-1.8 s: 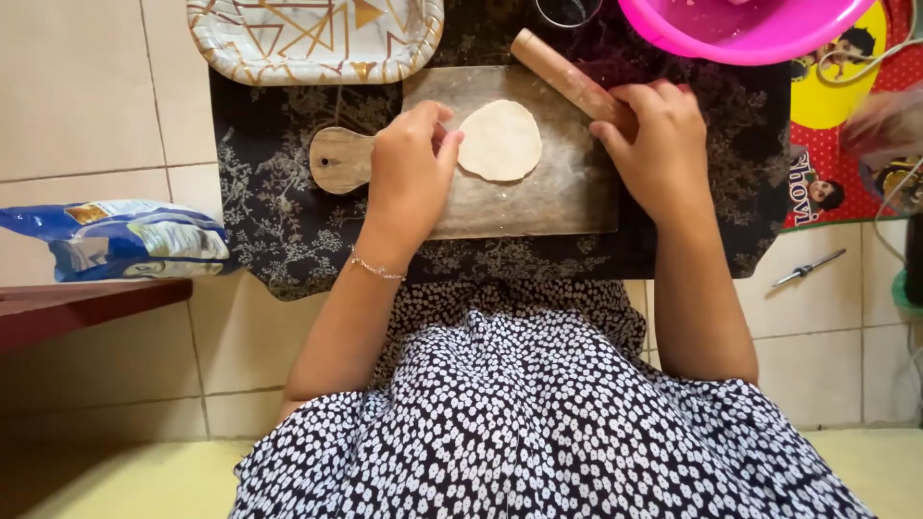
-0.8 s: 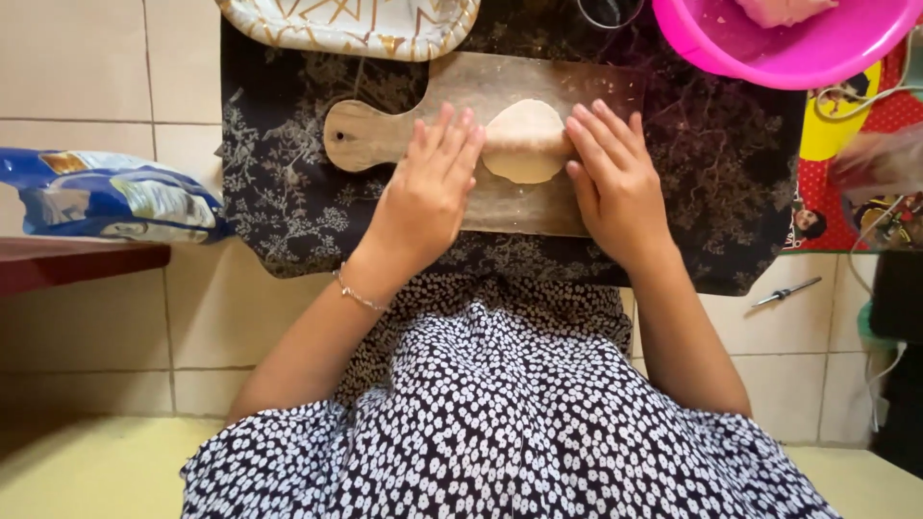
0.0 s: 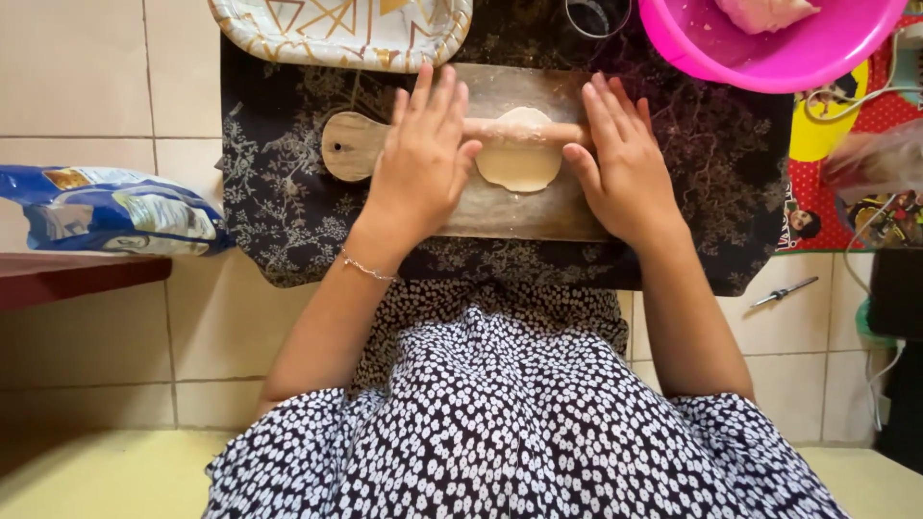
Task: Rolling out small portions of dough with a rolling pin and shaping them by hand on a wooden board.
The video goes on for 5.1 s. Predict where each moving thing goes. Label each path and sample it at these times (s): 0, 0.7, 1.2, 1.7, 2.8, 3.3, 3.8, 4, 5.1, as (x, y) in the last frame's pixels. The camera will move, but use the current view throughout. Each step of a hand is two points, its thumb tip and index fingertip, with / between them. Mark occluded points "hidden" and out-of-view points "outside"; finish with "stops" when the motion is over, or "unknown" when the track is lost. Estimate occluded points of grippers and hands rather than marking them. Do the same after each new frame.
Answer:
wooden rolling pin: (519, 133) (521, 163) (522, 144) (523, 177) (523, 193) (532, 137) (530, 112) (529, 128) (527, 154)
left hand: (479, 134)/(461, 81) (472, 198)/(462, 143) (485, 159)/(465, 99) (482, 231)/(469, 174) (486, 257)/(468, 193) (494, 55)/outside outside (506, 33)/outside (495, 88)/(446, 16)
right hand: (567, 144)/(588, 87) (566, 187)/(581, 129) (561, 145)/(587, 81) (557, 222)/(584, 155) (558, 250)/(585, 186) (597, 53)/outside outside (585, 7)/outside (591, 82)/(592, 33)

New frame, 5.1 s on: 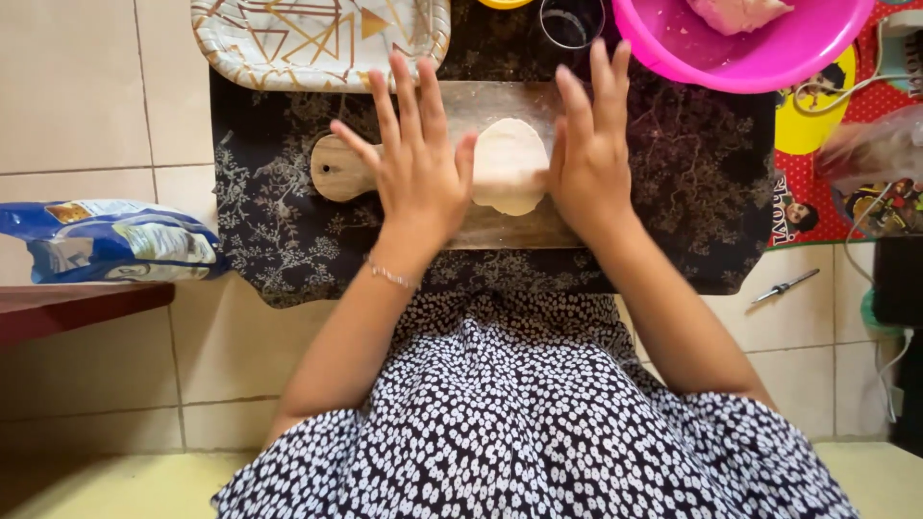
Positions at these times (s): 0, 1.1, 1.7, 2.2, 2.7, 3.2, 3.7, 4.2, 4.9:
wooden rolling pin: (509, 183) (504, 118) (510, 192) (509, 153) (504, 114) (503, 180) (503, 191) (502, 126) (504, 187)
left hand: (475, 124)/(425, 62) (462, 1)/outside (472, 158)/(451, 89) (457, 94)/(438, 19) (458, 2)/outside (472, 130)/(431, 65) (470, 172)/(443, 107) (461, 57)/outside (473, 174)/(442, 111)

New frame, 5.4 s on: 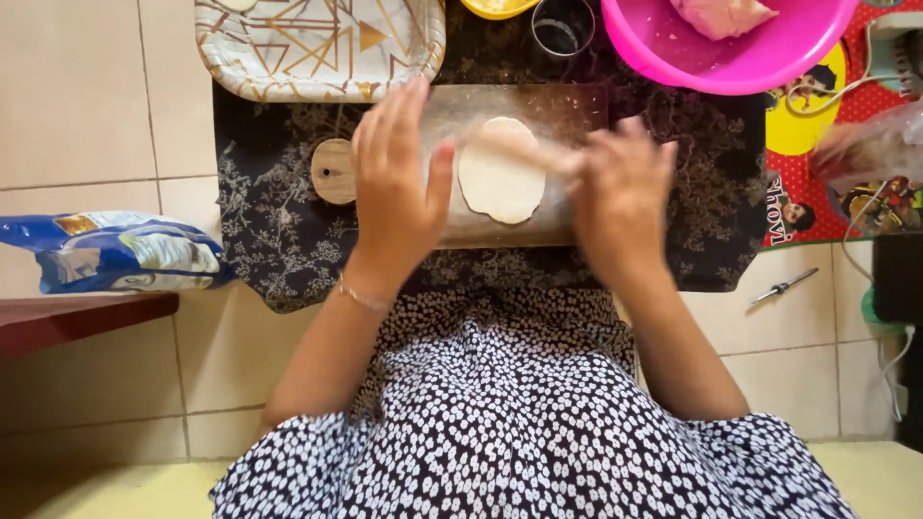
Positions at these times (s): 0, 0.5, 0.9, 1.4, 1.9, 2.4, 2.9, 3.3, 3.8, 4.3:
wooden rolling pin: (545, 156) (600, 105) (600, 105) (600, 105) (600, 105) (600, 105) (600, 105) (590, 106) (597, 86) (527, 133)
flat round piece of dough: (502, 172) (510, 170) (500, 179) (502, 175) (502, 176) (499, 174) (512, 135) (523, 143) (525, 153) (506, 172)
left hand: (456, 142)/(428, 84) (506, 124)/(504, 111) (508, 122)/(507, 117) (507, 122)/(501, 120) (498, 126)/(496, 123) (488, 151)/(490, 133) (464, 140)/(463, 132) (551, 190)/(528, 102) (547, 198)/(535, 110) (477, 152)/(470, 89)
right hand: (576, 175)/(578, 155) (545, 150)/(555, 113) (519, 142)/(527, 113) (524, 138)/(525, 114) (519, 155)/(528, 143) (516, 178)/(518, 149) (525, 164)/(522, 156) (594, 140)/(610, 93) (606, 121)/(618, 82) (552, 154)/(547, 121)

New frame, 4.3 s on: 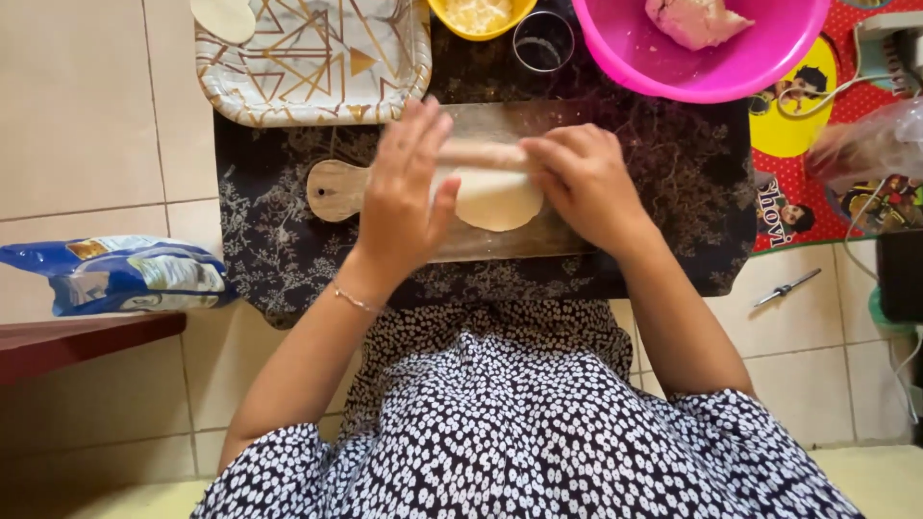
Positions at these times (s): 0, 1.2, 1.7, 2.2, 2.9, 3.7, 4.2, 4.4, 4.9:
wooden rolling pin: (508, 157) (495, 196) (499, 219) (500, 222) (502, 215) (500, 207) (502, 217) (500, 214) (492, 168)
left hand: (460, 177)/(451, 119) (467, 136)/(407, 74) (467, 187)/(424, 126) (464, 198)/(425, 136) (474, 190)/(420, 127) (468, 176)/(422, 113) (449, 206)/(391, 148) (441, 201)/(399, 140) (423, 115)/(395, 45)
right hand: (535, 175)/(527, 144) (544, 142)/(546, 90) (544, 189)/(558, 136) (544, 200)/(556, 147) (540, 186)/(559, 135) (539, 177)/(550, 122) (565, 202)/(587, 151) (561, 196)/(579, 141) (561, 101)/(560, 38)

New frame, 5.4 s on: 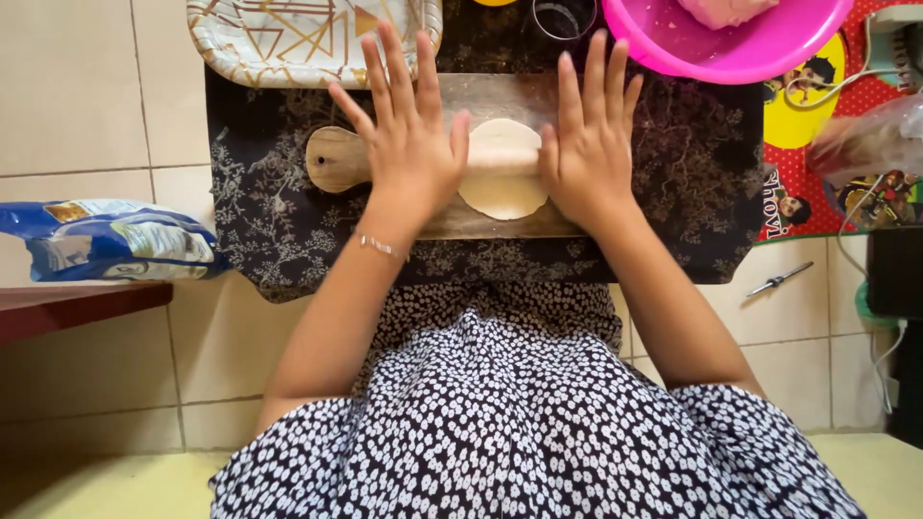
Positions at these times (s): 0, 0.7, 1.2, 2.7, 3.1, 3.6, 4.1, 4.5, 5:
wooden rolling pin: (505, 159) (503, 152) (499, 121) (662, 120) stops
flat round piece of dough: (503, 170) (503, 170) (503, 170) (510, 176) (503, 189) (503, 187) (515, 170) (485, 114) (490, 151)
left hand: (468, 106)/(414, 35) (465, 97)/(417, 24) (457, 31)/outside (497, 118)/(496, 120) (507, 125)/(503, 129) (499, 143)/(506, 131) (505, 151)/(504, 147) (484, 133)/(474, 141) (509, 208)/(484, 123)
right hand: (550, 119)/(568, 58) (549, 97)/(575, 36) (548, 31)/outside (579, 169)/(598, 128) (522, 154)/(526, 138) (522, 150)/(528, 144) (538, 173)/(536, 168) (535, 154)/(522, 129) (569, 58)/(576, 50)

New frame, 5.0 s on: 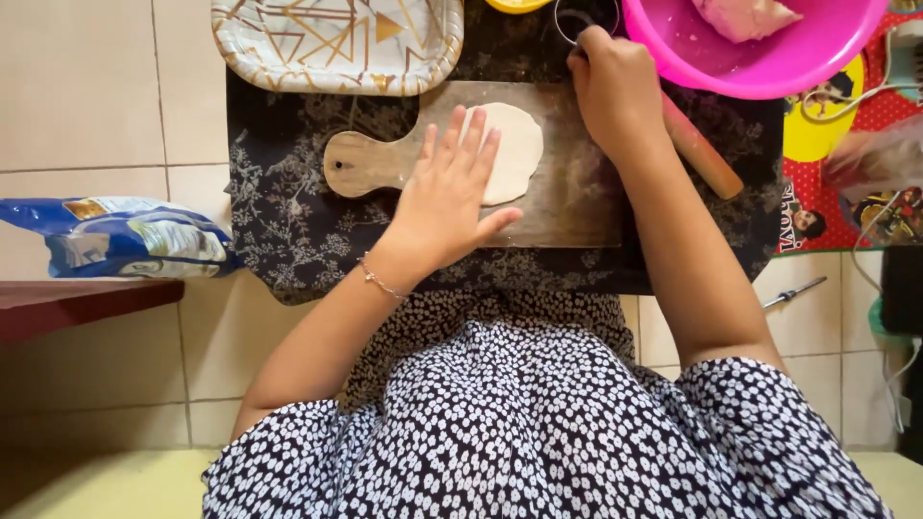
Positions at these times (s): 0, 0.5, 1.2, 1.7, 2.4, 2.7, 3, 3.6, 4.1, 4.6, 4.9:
round metal cutter: (586, 19) (508, 130) (497, 140) (490, 141) (490, 133) (498, 140) (519, 109) (602, 102) stops
ring of scrap dough: hidden hidden hidden hidden hidden hidden hidden hidden hidden (519, 187) (553, 186)
left hand: (520, 209)/(496, 126) (451, 154)/(447, 97) (444, 160)/(450, 113) (432, 156)/(434, 110) (431, 160)/(436, 115) (417, 155)/(425, 115) (406, 145)/(414, 118) (461, 118)/(453, 99) (461, 132)/(458, 126) (484, 132)/(487, 102) (489, 144)/(491, 134)
right hand: (581, 64)/(588, 56) (529, 168)/(529, 150) (512, 168)/(521, 104) (467, 161)/(467, 148) (468, 151)/(469, 138) (476, 187)/(500, 142) (498, 148)/(522, 120) (568, 138)/(586, 132) (523, 140)/(524, 82) (554, 198)/(546, 180) (587, 198)/(580, 181)

